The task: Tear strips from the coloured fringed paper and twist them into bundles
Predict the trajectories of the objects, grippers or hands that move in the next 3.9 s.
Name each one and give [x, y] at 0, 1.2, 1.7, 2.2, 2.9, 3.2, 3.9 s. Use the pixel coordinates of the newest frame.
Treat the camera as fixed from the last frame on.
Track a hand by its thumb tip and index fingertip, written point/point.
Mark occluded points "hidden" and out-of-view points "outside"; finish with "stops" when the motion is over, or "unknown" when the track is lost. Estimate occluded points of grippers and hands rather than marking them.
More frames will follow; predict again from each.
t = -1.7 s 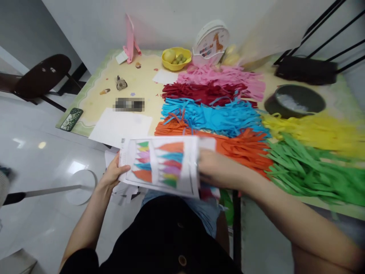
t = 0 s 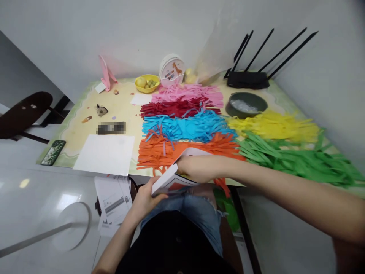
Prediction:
white packet with tassel garland picture: [173, 177] [174, 177] [182, 192] [172, 176] [177, 183] [179, 186] [182, 191]
multicoloured paper tassel bundle: hidden [174, 160] [172, 156] [170, 152] [177, 150] [177, 155] [181, 162]
left hand: [166, 195]/[162, 180] [173, 192]/[164, 176] [177, 197]/[171, 182] [167, 178]/[163, 171] [159, 163]/[155, 150] [159, 162]/[156, 159] [165, 167]/[161, 155]
right hand: [185, 174]/[186, 183] [187, 150]/[185, 152] [164, 192]/[178, 194] [197, 153]/[198, 139] [197, 160]/[199, 153] [196, 162]/[196, 158] [200, 168]/[200, 161]

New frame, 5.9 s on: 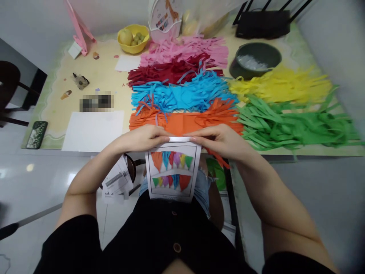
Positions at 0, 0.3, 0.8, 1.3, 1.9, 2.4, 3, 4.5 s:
white packet with tassel garland picture: [173, 170] [173, 170] [173, 173] [171, 173] [177, 172] [174, 174] [173, 174] [107, 178]
left hand: [170, 139]/[173, 145] [169, 142]/[178, 145] [165, 145]/[169, 142] [152, 147]/[167, 146] [164, 152]/[165, 145] [157, 146]/[167, 143] [157, 154]/[165, 149] [114, 165]/[116, 165]
right hand: [189, 140]/[181, 140] [191, 143]/[182, 141] [190, 145]/[181, 145] [190, 156]/[179, 144] [183, 148]/[175, 147] [177, 146]/[169, 148] [177, 155]/[167, 152] [118, 152]/[112, 153]

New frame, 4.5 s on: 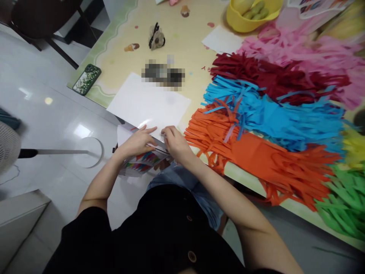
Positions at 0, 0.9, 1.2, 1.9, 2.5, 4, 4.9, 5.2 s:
white packet with tassel garland picture: [143, 158] [144, 161] [157, 166] [279, 223] [287, 230] [285, 237] [290, 234] [281, 210]
left hand: [154, 149]/[156, 149] [155, 147]/[157, 147] [162, 151]/[164, 148] [290, 186]/[282, 173] [299, 196]/[295, 184] [295, 204]/[298, 194] [302, 201]/[295, 187] [321, 184]/[305, 163]
right hand: [167, 138]/[159, 135] [168, 137]/[164, 131] [202, 138]/[208, 123] [315, 192]/outside [322, 199]/[334, 199] [318, 213]/[322, 217] [334, 214]/[332, 208] [291, 213]/[287, 192]

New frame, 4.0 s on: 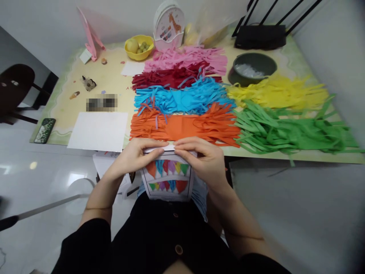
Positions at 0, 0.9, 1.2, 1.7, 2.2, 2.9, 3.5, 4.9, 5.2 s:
white packet with tassel garland picture: [168, 174] [173, 171] [182, 160] [301, 172] hidden hidden hidden hidden hidden
orange fringed paper sheet: [181, 126] [181, 126] [181, 126] [181, 126] [181, 126] [181, 126] [183, 126] [106, 66] [182, 115]
left hand: [163, 151]/[171, 145] [168, 148]/[172, 142] [175, 134]/[176, 126] [209, 144]/[212, 121] [158, 142]/[160, 139] [180, 138]/[178, 131] [174, 123]/[174, 126] [144, 92]/[144, 88] [174, 110]/[180, 107]
right hand: [175, 150]/[174, 151] [182, 147]/[180, 144] [192, 159]/[191, 147] [290, 187]/[295, 188] [271, 201]/[275, 199] [191, 137]/[188, 135] [193, 124]/[192, 123] [201, 128]/[197, 133] [184, 120]/[183, 95]

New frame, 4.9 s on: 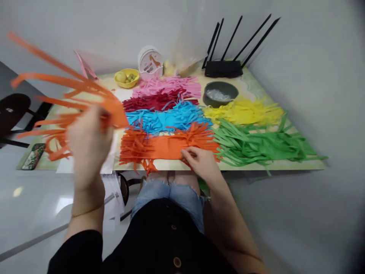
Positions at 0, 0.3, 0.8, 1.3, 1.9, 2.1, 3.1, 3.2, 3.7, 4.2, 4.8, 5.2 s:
orange fringed paper sheet: [94, 110] [161, 143] [164, 137] [163, 131] [165, 131] [164, 129] [166, 132] [166, 131] [166, 134] [169, 139] [167, 141] [167, 139]
left hand: [127, 126]/[127, 123] [154, 139]/[159, 135] [140, 133]/[147, 130] [137, 137]/[150, 127] [150, 131]/[153, 119] [148, 128]/[144, 129] [152, 134]/[141, 140] [151, 135]/[143, 140] [149, 136]/[155, 132] [150, 145]/[154, 145] [155, 144]/[148, 144] [149, 140]/[155, 135]
right hand: [181, 150]/[180, 154] [163, 147]/[160, 127] [188, 132]/[177, 127] [198, 130]/[175, 129] [180, 128]/[182, 123] [179, 127]/[186, 129] [179, 136]/[184, 134] [180, 136]/[188, 138] [186, 138]/[180, 133] [193, 139]/[188, 140] [182, 140]/[176, 134] [184, 137]/[177, 136]

